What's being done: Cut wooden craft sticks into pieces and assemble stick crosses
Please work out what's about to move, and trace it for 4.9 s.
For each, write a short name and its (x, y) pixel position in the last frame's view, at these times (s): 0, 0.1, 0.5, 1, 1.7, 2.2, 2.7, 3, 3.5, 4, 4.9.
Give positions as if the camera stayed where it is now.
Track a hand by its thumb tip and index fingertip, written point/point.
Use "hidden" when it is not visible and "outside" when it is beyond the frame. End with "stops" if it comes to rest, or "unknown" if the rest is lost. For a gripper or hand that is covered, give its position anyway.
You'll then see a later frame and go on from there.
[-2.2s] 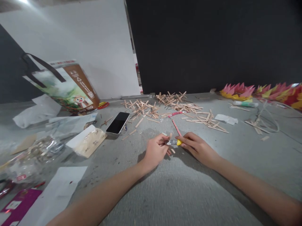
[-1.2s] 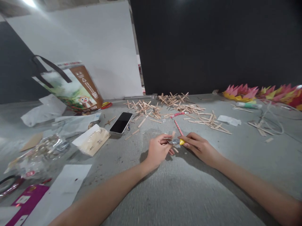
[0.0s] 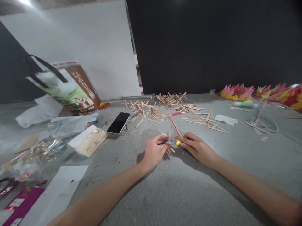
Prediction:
yellow utility knife: (179, 143) (179, 142) (179, 142) (179, 141) (184, 137) (183, 133) (179, 144) (179, 144) (180, 142) (180, 138) (182, 136)
wooden craft stick cross: (168, 142) (168, 142) (168, 142) (167, 139) (168, 139) (170, 142) (167, 140) (168, 140) (168, 140) (166, 138) (175, 140)
left hand: (175, 145)/(174, 141) (175, 145)/(174, 141) (177, 144)/(175, 141) (175, 141)/(173, 138) (176, 141)/(174, 141) (177, 143)/(176, 138) (173, 141)/(170, 138) (174, 142)/(172, 139) (174, 142)/(173, 139) (174, 139)/(170, 138) (178, 139)/(174, 130)
right hand: (187, 146)/(179, 139) (187, 146)/(178, 139) (187, 146)/(178, 139) (189, 144)/(181, 138) (194, 140)/(188, 136) (192, 136)/(190, 133) (192, 147)/(186, 142) (191, 147)/(186, 142) (192, 146)/(186, 142) (191, 141)/(187, 136) (186, 144)/(182, 142)

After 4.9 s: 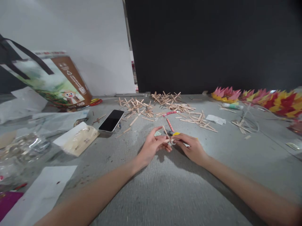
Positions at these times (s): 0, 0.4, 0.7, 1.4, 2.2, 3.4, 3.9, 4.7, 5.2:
wooden craft stick cross: (169, 139) (173, 141) (172, 134) (176, 134) (175, 136) stops
left hand: (172, 138)/(168, 129) (172, 137)/(168, 135) (169, 136)/(166, 136) (174, 140)/(174, 141) (176, 141)/(178, 141) stops
right hand: (180, 143)/(175, 141) (183, 141)/(178, 141) (182, 141)/(181, 133) (182, 138)/(179, 143) (180, 140)/(178, 146) stops

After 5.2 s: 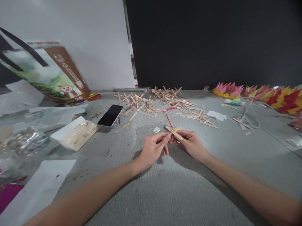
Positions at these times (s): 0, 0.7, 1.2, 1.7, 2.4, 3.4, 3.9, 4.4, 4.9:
left hand: (176, 137)/(179, 136) (177, 137)/(178, 135) (177, 136)/(177, 138) (174, 133)/(174, 136) (177, 136)/(177, 139) (174, 134)/(173, 141) (174, 134)/(173, 141) (175, 135)/(173, 143) (176, 137)/(175, 145)
right hand: (179, 135)/(176, 142) (179, 134)/(178, 144) (178, 135)/(175, 141) (182, 135)/(177, 134) (177, 139)/(176, 143) (177, 139)/(176, 142) (177, 139)/(175, 135) (177, 139)/(175, 139) (178, 140)/(176, 140)

